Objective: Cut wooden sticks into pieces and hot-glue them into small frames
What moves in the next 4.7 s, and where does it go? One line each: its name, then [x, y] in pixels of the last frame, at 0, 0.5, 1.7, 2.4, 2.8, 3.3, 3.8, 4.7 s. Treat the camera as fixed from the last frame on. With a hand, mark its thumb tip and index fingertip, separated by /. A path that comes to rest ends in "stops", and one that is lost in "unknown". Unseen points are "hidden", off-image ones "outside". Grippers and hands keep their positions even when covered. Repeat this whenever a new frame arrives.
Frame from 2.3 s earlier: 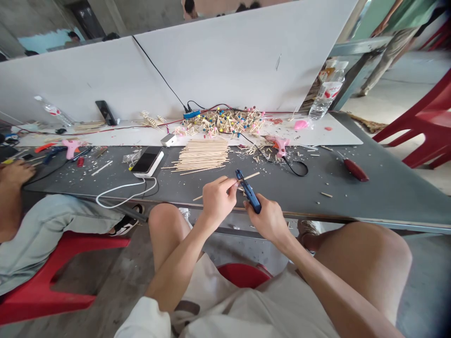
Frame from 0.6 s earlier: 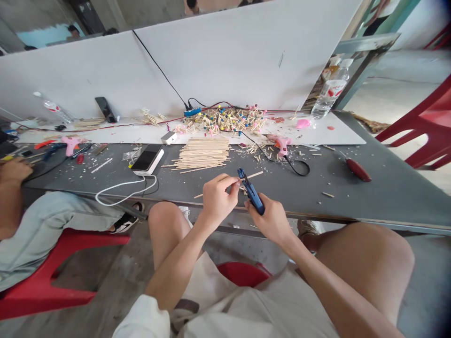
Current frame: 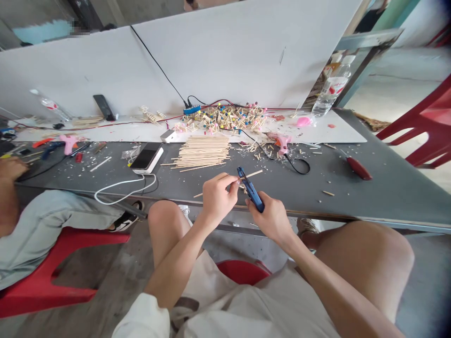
blue cutting pliers: [252, 191] [250, 189] [277, 182] [309, 169] [306, 170] [328, 168] [328, 169] [324, 167]
long wooden stick: [230, 183] [218, 186] [248, 189] [270, 179] [278, 182] [291, 182] stops
left hand: [237, 180]/[241, 184] [237, 179]/[240, 183] [235, 167]/[231, 174] [248, 178]/[242, 181] [262, 190]/[258, 196] [246, 193]/[250, 170] [243, 192]/[249, 172] [246, 181]/[246, 171]
right hand: [248, 201]/[254, 206] [248, 200]/[254, 207] [265, 196]/[265, 195] [292, 183]/[290, 179] [283, 176]/[284, 177] [301, 171]/[303, 173] [305, 171]/[305, 172] [300, 173]/[301, 174]

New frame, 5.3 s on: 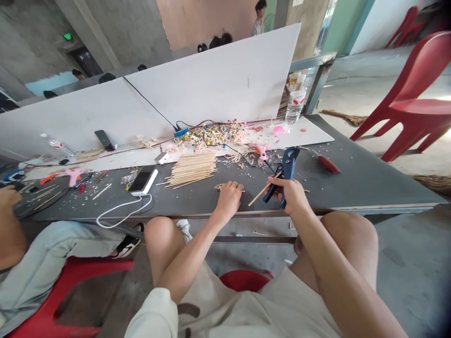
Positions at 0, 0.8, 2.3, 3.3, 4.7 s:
blue cutting pliers: [286, 171] [275, 171] [271, 173] [276, 170] [242, 195]
long wooden stick: [265, 189] [254, 190] [252, 189] [246, 181] [240, 182]
left hand: [234, 196]/[242, 190] [248, 197]/[248, 203] [246, 201]/[249, 209] [241, 198]/[241, 204] [227, 198]/[230, 205]
right hand: [269, 179]/[272, 178] [256, 180]/[261, 180] [250, 186]/[257, 186] [256, 181]/[262, 179] [243, 201]/[250, 210]

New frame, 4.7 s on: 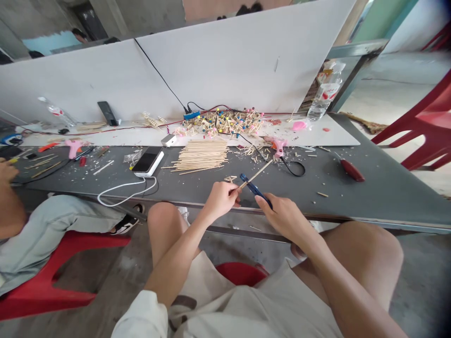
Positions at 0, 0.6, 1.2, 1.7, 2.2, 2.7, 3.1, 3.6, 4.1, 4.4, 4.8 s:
long wooden stick: [255, 176] [252, 181] [254, 182] [253, 183] [252, 184] [251, 184] [253, 182] [259, 176] [260, 173] stops
left hand: [239, 191]/[241, 199] [240, 194]/[237, 203] [240, 194]/[237, 203] [238, 194]/[234, 206] [239, 194]/[234, 205] [238, 195]/[238, 201] [236, 191]/[238, 197] [231, 184]/[235, 185] [242, 180]/[243, 187] stops
right hand: [258, 197]/[262, 207] [255, 201]/[263, 214] [254, 203]/[264, 216] [252, 205]/[258, 211] [251, 211]/[259, 209] [253, 208]/[260, 207] [255, 206]/[262, 210] [260, 202]/[267, 209] [259, 198]/[265, 205] [256, 200]/[261, 206] [254, 202]/[257, 205]

